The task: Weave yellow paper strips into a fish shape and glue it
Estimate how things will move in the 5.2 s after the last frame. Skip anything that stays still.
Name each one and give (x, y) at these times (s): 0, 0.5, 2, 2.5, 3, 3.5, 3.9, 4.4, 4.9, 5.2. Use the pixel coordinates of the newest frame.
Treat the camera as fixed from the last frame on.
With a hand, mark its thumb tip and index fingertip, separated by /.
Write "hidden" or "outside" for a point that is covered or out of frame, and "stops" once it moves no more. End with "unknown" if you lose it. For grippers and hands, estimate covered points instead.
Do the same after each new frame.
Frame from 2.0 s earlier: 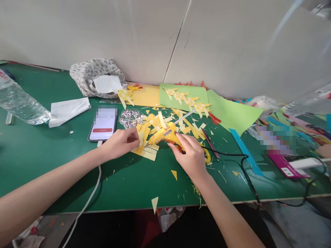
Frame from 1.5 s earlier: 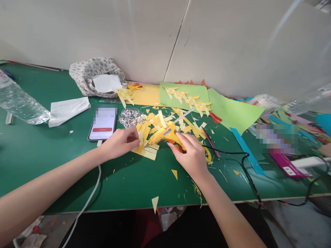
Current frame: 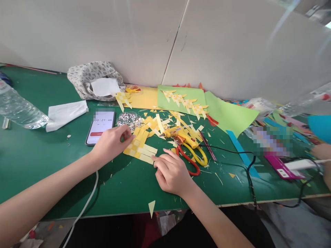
woven yellow paper strips: (141, 146) (143, 146) (148, 127) (143, 119) (148, 120) (150, 124) (152, 123) (152, 125) stops
scissors with red and yellow handles: (186, 149) (186, 149) (185, 145) (172, 142) stops
left hand: (134, 139)/(130, 140) (139, 142)/(129, 141) (147, 129)/(144, 126) (149, 122)/(146, 119) (154, 125)/(153, 123) (156, 128)/(157, 125) (156, 129)/(158, 126) (160, 132)/(160, 128) stops
right hand: (160, 167)/(153, 167) (159, 167)/(153, 168) (195, 155)/(195, 149) (170, 148)/(181, 146) (171, 151)/(182, 151) (171, 151)/(182, 150) (171, 151)/(181, 150) (170, 151)/(180, 148) stops

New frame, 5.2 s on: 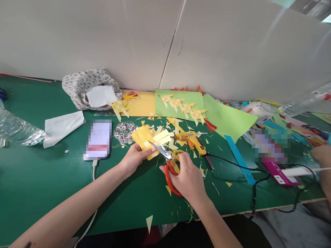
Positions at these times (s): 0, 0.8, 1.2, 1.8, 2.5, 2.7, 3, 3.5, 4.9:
woven yellow paper strips: (151, 140) (150, 140) (150, 141) (150, 141) (150, 142) (150, 142) (150, 141) (145, 141) (148, 149)
scissors with red and yellow handles: (170, 159) (170, 160) (169, 160) (170, 161) (170, 161) (170, 161) (172, 161) (186, 155) (169, 164)
left hand: (156, 148)/(157, 143) (156, 147)/(157, 144) (156, 147)/(158, 144) (156, 148)/(157, 144) (156, 148)/(157, 144) (156, 149)/(158, 145) (155, 147)/(157, 144) (147, 143)/(146, 139) (149, 151)/(148, 153)
right hand: (166, 165)/(175, 161) (165, 165)/(176, 165) (165, 166)/(178, 168) (166, 167)/(179, 168) (165, 167)/(178, 171) (166, 167)/(177, 170) (167, 167)/(177, 167) (179, 159)/(184, 153) (167, 169)/(175, 158)

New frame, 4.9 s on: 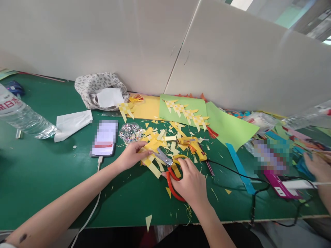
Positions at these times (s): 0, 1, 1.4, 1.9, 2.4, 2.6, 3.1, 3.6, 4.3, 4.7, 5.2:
woven yellow paper strips: (152, 150) (154, 153) (153, 151) (155, 154) (155, 155) (156, 156) (155, 152) (154, 152) (155, 153) (155, 153) (157, 155)
left hand: (152, 152)/(151, 154) (155, 160)/(154, 155) (153, 155)/(153, 151) (156, 159)/(156, 154) (158, 158)/(157, 156) (157, 156)/(159, 154) (156, 152)/(156, 154) (155, 150)/(155, 152) (156, 150)/(157, 152) (153, 149)/(155, 153) (155, 148)/(155, 154)
right hand: (168, 171)/(176, 160) (166, 172)/(175, 161) (166, 172)/(175, 163) (164, 173)/(174, 163) (163, 173)/(173, 164) (164, 172)/(174, 166) (162, 168)/(172, 166) (162, 167)/(173, 166) (163, 169)/(174, 169) (162, 170)/(173, 170) (163, 172)/(174, 173)

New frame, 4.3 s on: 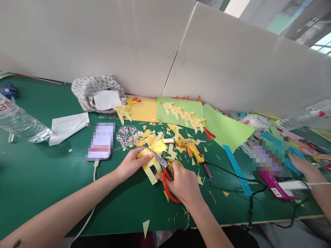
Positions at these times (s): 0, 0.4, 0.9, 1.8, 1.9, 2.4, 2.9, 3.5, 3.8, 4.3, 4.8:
woven yellow paper strips: (152, 156) (152, 156) (153, 158) (156, 173) (156, 175) (156, 176) (153, 164) (154, 158) (153, 155) (150, 150) (151, 156)
scissors with red and yellow handles: (165, 168) (165, 169) (166, 170) (191, 164) (191, 165) (190, 164) (196, 165) (195, 165) (191, 166) (173, 167) (170, 169)
left hand: (153, 153)/(154, 155) (150, 151)/(152, 156) (152, 151)/(152, 157) (158, 164)/(151, 174) (159, 166)/(152, 176) (159, 167)/(156, 174) (154, 154)/(155, 160) (152, 153)/(152, 153) (150, 150)/(149, 149) (150, 151)/(146, 149) (152, 157)/(151, 155)
right hand: (160, 172)/(171, 172) (160, 173)/(170, 173) (160, 175)/(171, 176) (170, 168)/(177, 166) (170, 169)/(179, 169) (172, 168)/(183, 168) (177, 164)/(182, 165) (178, 163)/(183, 166) (174, 166)/(183, 170) (171, 170)/(178, 165) (169, 172)/(175, 164)

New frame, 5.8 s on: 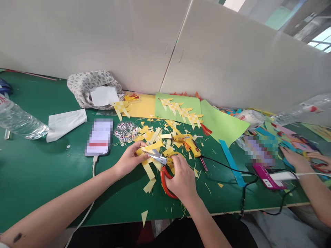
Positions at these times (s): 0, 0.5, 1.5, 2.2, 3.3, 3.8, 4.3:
woven yellow paper strips: (150, 154) (149, 154) (150, 155) (150, 156) (150, 157) (149, 156) (147, 147)
scissors with red and yellow handles: (165, 164) (165, 165) (166, 166) (165, 166) (166, 166) (166, 166) (174, 161)
left hand: (151, 154)/(148, 150) (152, 154)/(148, 151) (152, 155)/(148, 151) (152, 155)/(148, 151) (151, 150)/(148, 152) (151, 150)/(148, 153) (145, 143)/(143, 146)
right hand: (165, 168)/(169, 161) (165, 169)/(169, 162) (165, 170)/(170, 169) (165, 170)/(169, 169) (164, 169)/(170, 169) (164, 169)/(170, 170) (169, 164)/(177, 166)

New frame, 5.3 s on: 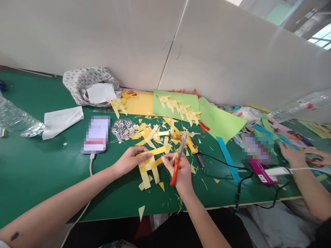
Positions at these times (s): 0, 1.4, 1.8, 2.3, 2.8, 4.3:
woven yellow paper strips: (150, 162) (150, 141) (149, 144) (152, 146) stops
scissors with red and yellow handles: (178, 157) (163, 160) stops
left hand: (153, 153)/(150, 159) (145, 144)/(140, 143) (147, 146)/(144, 145) (149, 149)/(146, 150) (149, 149)/(146, 150) (147, 145)/(146, 146)
right hand: (163, 158)/(168, 159) (158, 163)/(167, 161) (159, 163)/(167, 161) (157, 164)/(166, 161) (157, 164)/(166, 162) (160, 163)/(168, 165)

